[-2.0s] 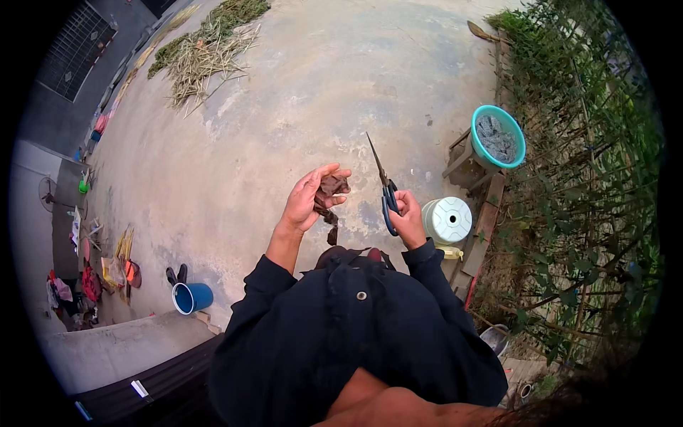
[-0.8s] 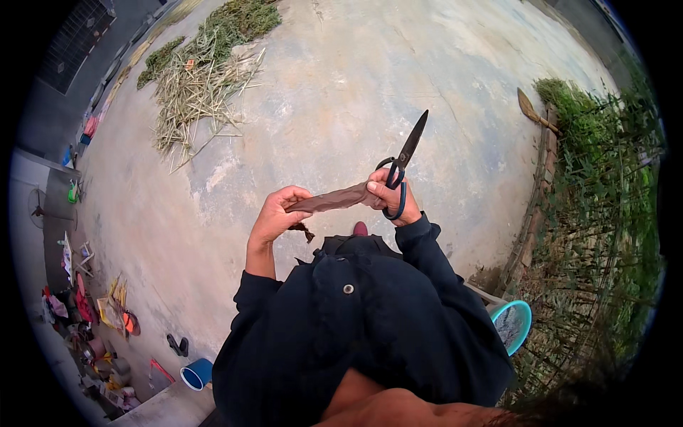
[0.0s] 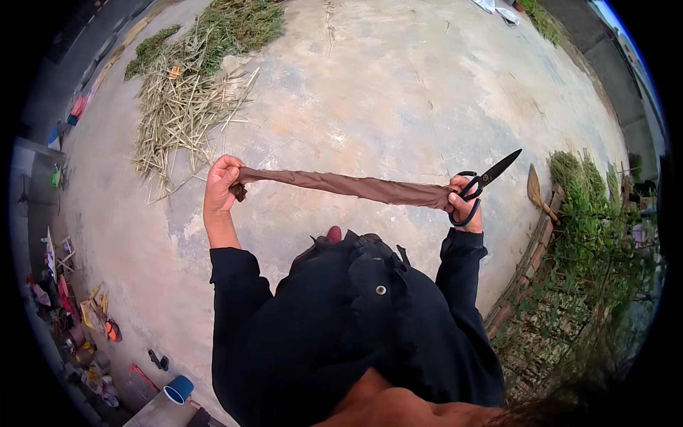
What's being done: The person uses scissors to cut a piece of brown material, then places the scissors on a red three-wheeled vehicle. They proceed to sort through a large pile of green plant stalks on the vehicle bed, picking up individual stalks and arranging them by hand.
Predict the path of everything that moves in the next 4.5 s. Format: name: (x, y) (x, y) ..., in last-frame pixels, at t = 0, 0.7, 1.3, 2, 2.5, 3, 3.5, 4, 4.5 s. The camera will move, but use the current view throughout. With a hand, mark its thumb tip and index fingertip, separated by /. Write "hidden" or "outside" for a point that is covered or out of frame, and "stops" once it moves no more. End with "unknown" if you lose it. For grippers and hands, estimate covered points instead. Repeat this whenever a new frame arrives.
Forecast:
black scissors: (480, 181) (533, 95) (527, 45) (508, 13) outside outside outside outside outside
long brown cloth strip: (344, 186) (456, 47) (464, 3) outside outside outside outside outside outside
left hand: (235, 169)/(235, 166) (397, 8)/(388, 1) outside outside outside outside outside outside outside
right hand: (449, 196)/(452, 182) (517, 94)/(518, 93) (517, 47)/(518, 46) (501, 15)/(502, 14) outside outside outside outside outside

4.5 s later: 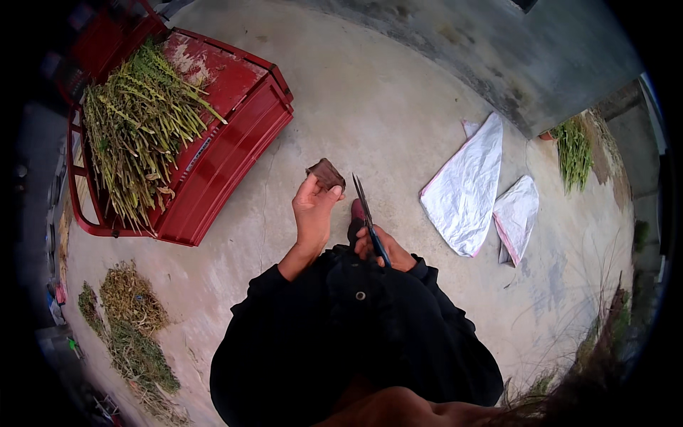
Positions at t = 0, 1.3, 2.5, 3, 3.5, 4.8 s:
black scissors: (368, 222) (330, 12) outside outside outside (130, 49)
long brown cloth strip: (326, 175) outside outside outside outside (154, 4)
left hand: (337, 188)/(331, 169) outside outside outside outside (154, 3)/(153, 5)
right hand: (378, 259)/(361, 236) (333, 20)/(337, 20) outside outside outside (135, 47)/(135, 48)

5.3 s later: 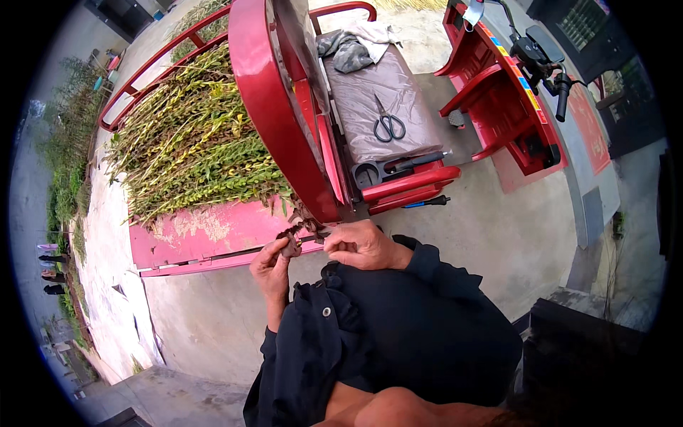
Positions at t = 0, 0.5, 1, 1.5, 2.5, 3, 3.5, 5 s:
long brown cloth strip: (290, 239) (257, 287) (264, 287) (249, 289) (168, 327) (198, 346) (227, 343) (165, 234)
narrow brown cloth strip: hidden hidden hidden hidden (500, 194) (333, 298) (304, 187) hidden
left hand: (289, 250)/(286, 239) (286, 259)/(286, 253) (283, 264)/(289, 264) (243, 253)/(251, 254) (140, 362)/(142, 357) (159, 337)/(166, 335) (195, 341)/(202, 339) (182, 262)/(184, 266)
right hand: (337, 249)/(333, 239) (293, 258)/(289, 253) (291, 267)/(292, 265) (289, 270)/(289, 269) (504, 198)/(506, 202) (319, 281)/(327, 285) (295, 147)/(301, 148) (195, 207)/(200, 206)

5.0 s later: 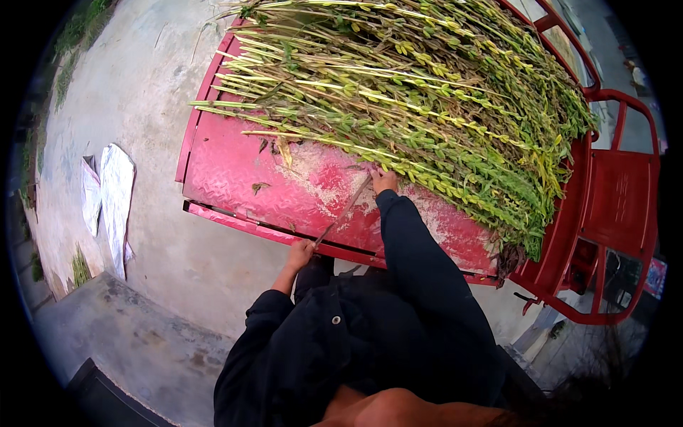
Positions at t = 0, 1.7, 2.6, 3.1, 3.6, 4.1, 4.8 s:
long brown cloth strip: (344, 211) (350, 205) (352, 209) (356, 204) stops
green sesame stalk: (368, 156) (368, 156) (368, 156) (368, 156) (337, 155) (350, 166) (367, 170)
left hand: (315, 243)/(316, 249) (347, 259)/(339, 241) (332, 255)/(328, 240) (305, 192)/(305, 188) (272, 134)/(281, 135) (270, 136)/(273, 139) (290, 139)/(288, 142)
right hand: (373, 171)/(377, 171) (357, 186)/(370, 164) (369, 178)/(374, 158) (393, 164)/(400, 154) (352, 163)/(357, 158) (367, 177)/(372, 155) (275, 244)/(280, 202)

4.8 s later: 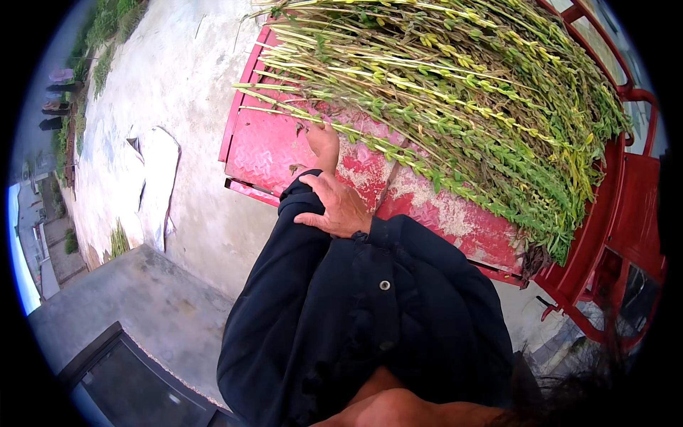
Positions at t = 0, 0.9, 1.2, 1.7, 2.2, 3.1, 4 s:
green sesame stalk: (400, 157) (399, 153) (394, 155) (387, 177) (381, 206) (391, 196) (387, 191)
left hand: (326, 125)/(324, 128) (318, 149)/(318, 147) (320, 139)/(322, 141) (321, 129)/(324, 132) (294, 154)/(300, 157) (313, 168)/(299, 172) (342, 238)/(336, 231)
right hand: (300, 216)/(307, 181) (433, 185)/(441, 168) (430, 183)/(433, 166) (431, 199)/(431, 186) (407, 218)/(407, 210) (421, 214)/(428, 200) (528, 267)/(531, 269)

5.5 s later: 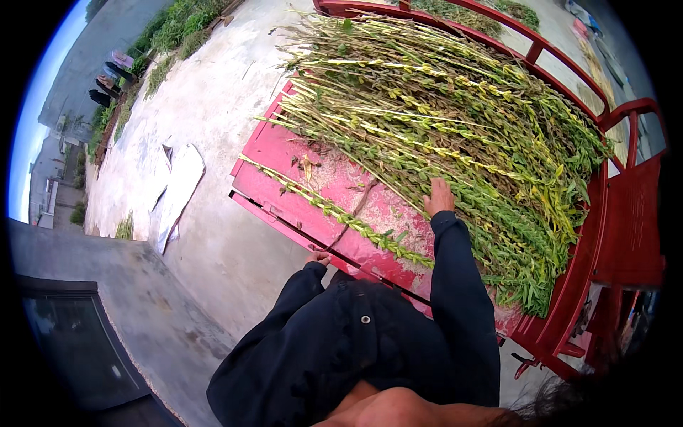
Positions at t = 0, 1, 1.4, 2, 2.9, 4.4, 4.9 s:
green sesame stalk: (365, 231) (365, 231) (365, 231) (364, 253) (359, 254) (364, 255) (356, 249)
green sesame stalk: (411, 190) (365, 178) (351, 215) (347, 217) (354, 222) (357, 229) (349, 221)
thin green sesame stalk: hidden hidden hidden hidden (404, 196) (386, 202) (374, 200)
left hand: (329, 257)/(327, 257) (291, 153)/(296, 158) (284, 183)/(291, 185) (285, 192)/(285, 191) (277, 189)/(282, 190) (277, 191)/(276, 195) (279, 183)/(284, 184)
right hand: (426, 196)/(434, 180) (412, 204)/(416, 196) (387, 241)/(393, 236) (375, 250)/(382, 240) (362, 241)/(374, 229) (387, 211)/(390, 202) (373, 209)/(379, 197)

